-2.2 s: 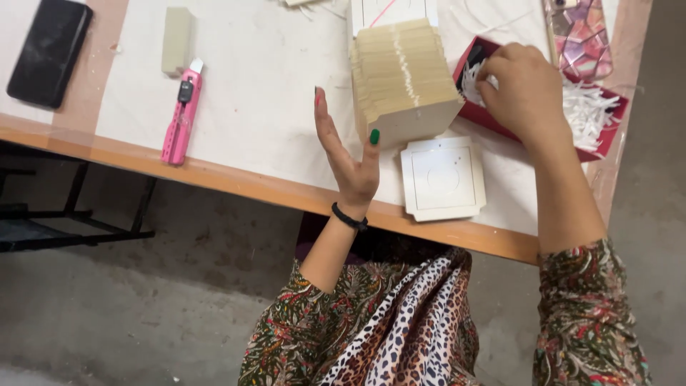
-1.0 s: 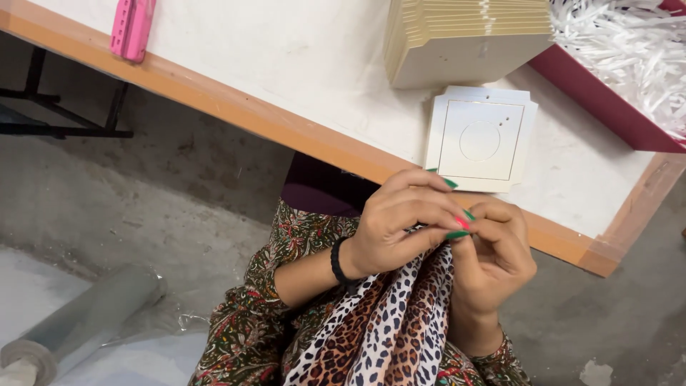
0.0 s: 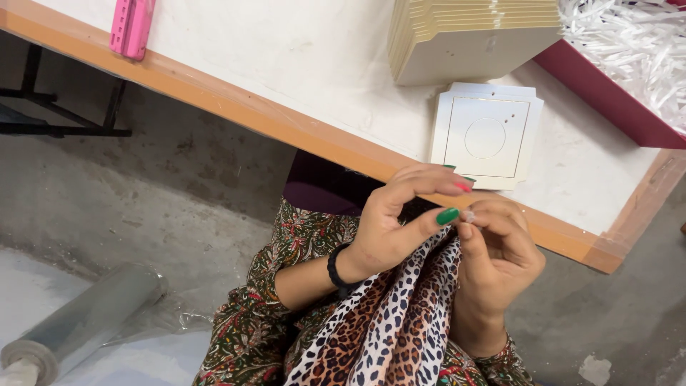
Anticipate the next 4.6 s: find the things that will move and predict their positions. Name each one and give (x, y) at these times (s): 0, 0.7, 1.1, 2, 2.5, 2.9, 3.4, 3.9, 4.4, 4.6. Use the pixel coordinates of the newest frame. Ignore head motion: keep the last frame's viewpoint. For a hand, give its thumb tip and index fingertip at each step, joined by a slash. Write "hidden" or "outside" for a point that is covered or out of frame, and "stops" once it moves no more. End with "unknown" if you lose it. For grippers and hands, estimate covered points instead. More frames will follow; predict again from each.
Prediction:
cream die-cut card: (486, 136) (486, 136) (494, 142) (506, 186) (508, 188) (512, 204) (518, 204) (496, 166) (484, 158) (471, 155)
thin white ribbon strip: (467, 216) (531, 132) (540, 112) (477, 213) (481, 219) hidden hidden hidden hidden hidden
left hand: (448, 218)/(453, 192) (457, 202)/(453, 167) (454, 178)/(458, 144) (460, 216)/(467, 197) (464, 217)/(469, 204) (453, 220)/(471, 206) (459, 229)/(479, 219) (464, 241)/(487, 234) (490, 230)/(481, 215) (479, 221)/(472, 209)
right hand: (462, 221)/(470, 213) (516, 148)/(517, 149) (534, 114)/(543, 91) (478, 205)/(485, 207) (472, 217)/(480, 211) (523, 222)/(515, 225) (526, 225)/(524, 224) (530, 236)/(530, 216) (503, 235)/(498, 223) (489, 231)/(488, 228)

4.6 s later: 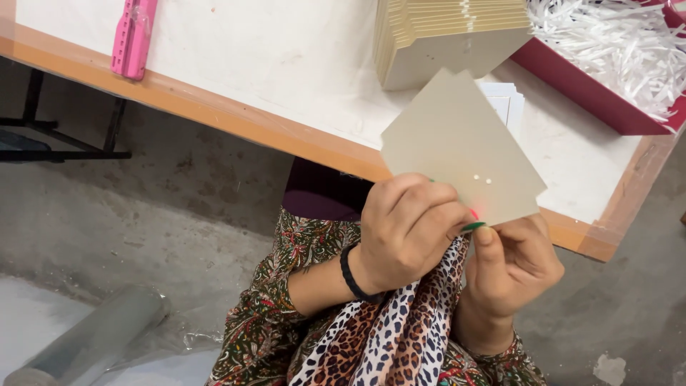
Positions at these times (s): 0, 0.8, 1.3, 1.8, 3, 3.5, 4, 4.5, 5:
cream die-cut card: (463, 153) (481, 187) (444, 173) (435, 175) (507, 27) (507, 27) (507, 27) (497, 33) (506, 24)
thin white ribbon strip: hidden (465, 216) (470, 241) (472, 231) hidden hidden hidden hidden hidden
left hand: (474, 217)/(466, 205) (464, 226)/(459, 208) (463, 232)/(444, 223) (462, 229)/(446, 219) (477, 43)/outside (487, 39)/outside (487, 48)/outside (492, 52)/outside (453, 36)/outside
right hand: (485, 227)/(484, 224) (492, 226)/(484, 221) (458, 249)/(470, 235) (473, 232)/(482, 222) outside outside outside (538, 47)/outside (629, 8)/outside

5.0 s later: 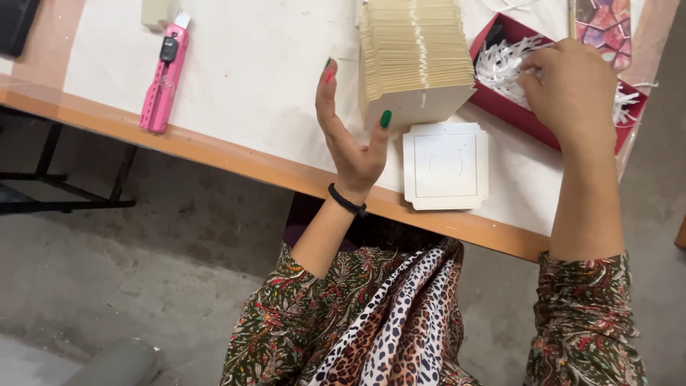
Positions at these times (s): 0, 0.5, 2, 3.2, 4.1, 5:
cream die-cut card: (445, 166) (445, 166) (445, 166) (445, 166) (448, 168) (460, 204)
thin white ribbon strip: hidden (481, 185) (434, 247) (445, 142) (463, 140) (469, 214)
left hand: (386, 114)/(330, 75) (444, 213)/(431, 173) (425, 255)/(429, 240) (414, 196)/(411, 175) unknown
right hand: (531, 82)/(532, 73) (486, 184)/(493, 184) (430, 251)/(436, 238) (455, 147)/(459, 142) (461, 140)/(470, 144) (470, 219)/(473, 220)

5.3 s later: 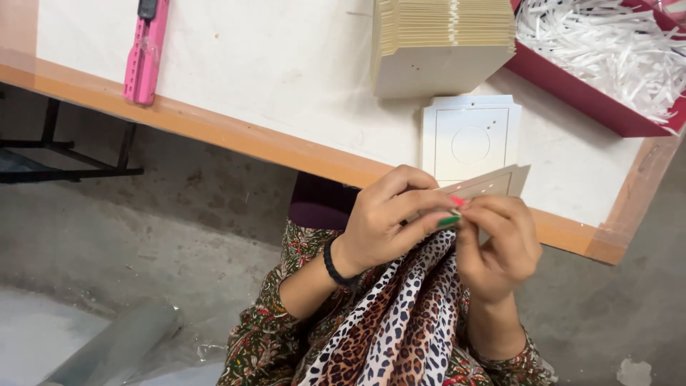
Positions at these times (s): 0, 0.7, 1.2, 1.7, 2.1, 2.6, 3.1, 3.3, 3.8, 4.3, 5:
cream die-cut card: (480, 190) (466, 201) (470, 201) (438, 173) (438, 168) (427, 169) (456, 190) (446, 199) (409, 184) (413, 181) (423, 181)
thin white ribbon strip: (459, 212) hidden hidden hidden hidden hidden (439, 222) (440, 224) (445, 230) (437, 229) (435, 233)
left hand: (446, 216)/(453, 197) (437, 216)/(441, 190) (440, 225)/(446, 211) (440, 234)/(455, 220) (451, 243)/(449, 214) (439, 218)/(429, 208) (427, 218)/(424, 207) (437, 224)/(439, 212) (431, 226)/(418, 220) (425, 226)/(412, 221) (428, 232)/(412, 227)
right hand: (459, 207)/(468, 204) (470, 214)/(473, 213) (470, 216)/(472, 221) (473, 227)/(471, 215) (466, 228)/(466, 227) (443, 226)/(449, 220) (461, 222)/(455, 221) (466, 221)/(461, 217) (440, 233)/(447, 224) (446, 231)/(448, 221) (443, 234)/(442, 226)

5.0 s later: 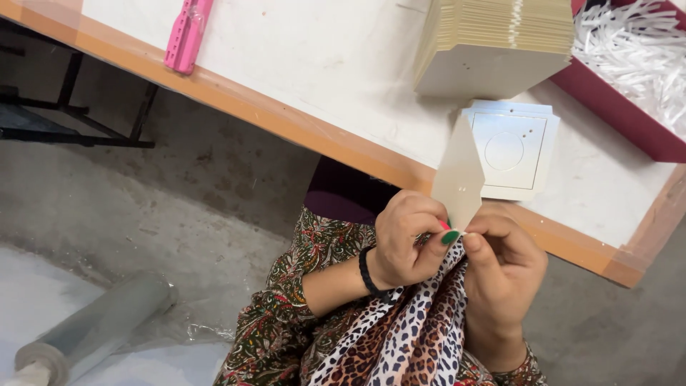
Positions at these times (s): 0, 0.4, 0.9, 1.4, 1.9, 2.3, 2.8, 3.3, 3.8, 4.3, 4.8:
cream die-cut card: (459, 180) (464, 184) (447, 195) (430, 179) (428, 198) (432, 197) (436, 214) (436, 210) (511, 68) stops
thin white ribbon strip: (463, 234) (452, 227) (442, 230) (457, 233) hidden hidden hidden hidden hidden hidden hidden
left hand: (458, 232)/(442, 225) (449, 224)/(438, 217) (441, 227)/(423, 218) (448, 230)/(433, 221) (458, 225)/(449, 213) (442, 215)/(404, 190) (441, 218)/(415, 200) (442, 213)/(418, 199) (478, 127)/(442, 59) (472, 123)/(427, 57) (455, 123)/(423, 65)
right hand: (470, 236)/(469, 228) (467, 221)/(468, 221) (454, 229)/(452, 224) (453, 237)/(461, 227) (475, 218)/(483, 218) (482, 210)/(493, 211) (465, 233)/(475, 215) (472, 230)/(481, 224) (536, 64)/(544, 30) (658, 71)/(677, 51) outside

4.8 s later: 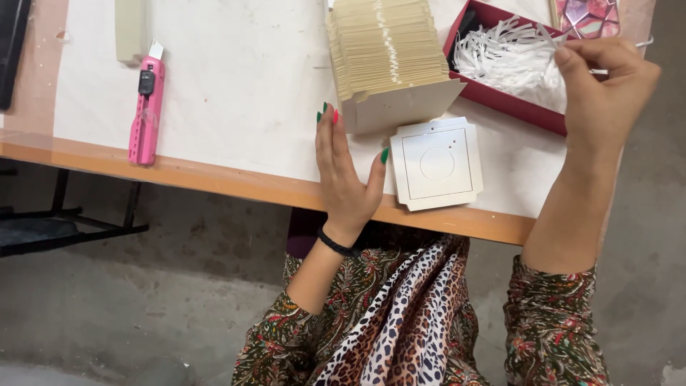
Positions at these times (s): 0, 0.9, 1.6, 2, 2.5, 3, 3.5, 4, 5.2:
thin white ribbon strip: (557, 56) (417, 232) (421, 220) (421, 221) (416, 226) (428, 227) (420, 224) (420, 225) (444, 173)
left hand: (382, 155)/(335, 117) (409, 216)/(412, 212) (416, 230)/(416, 211) (411, 223)/(410, 213) (404, 227)/(409, 210) (411, 228)/(411, 216) (409, 229)/(411, 213) (411, 228)/(410, 213) (396, 211)/(392, 198)
right hand: (559, 54)/(562, 47) (429, 248)/(435, 234) (427, 224)/(431, 216) (418, 229)/(429, 217) (416, 233)/(422, 221) (419, 231)/(423, 217) (419, 230)/(423, 212) (417, 232)/(422, 217) (442, 186)/(443, 183)

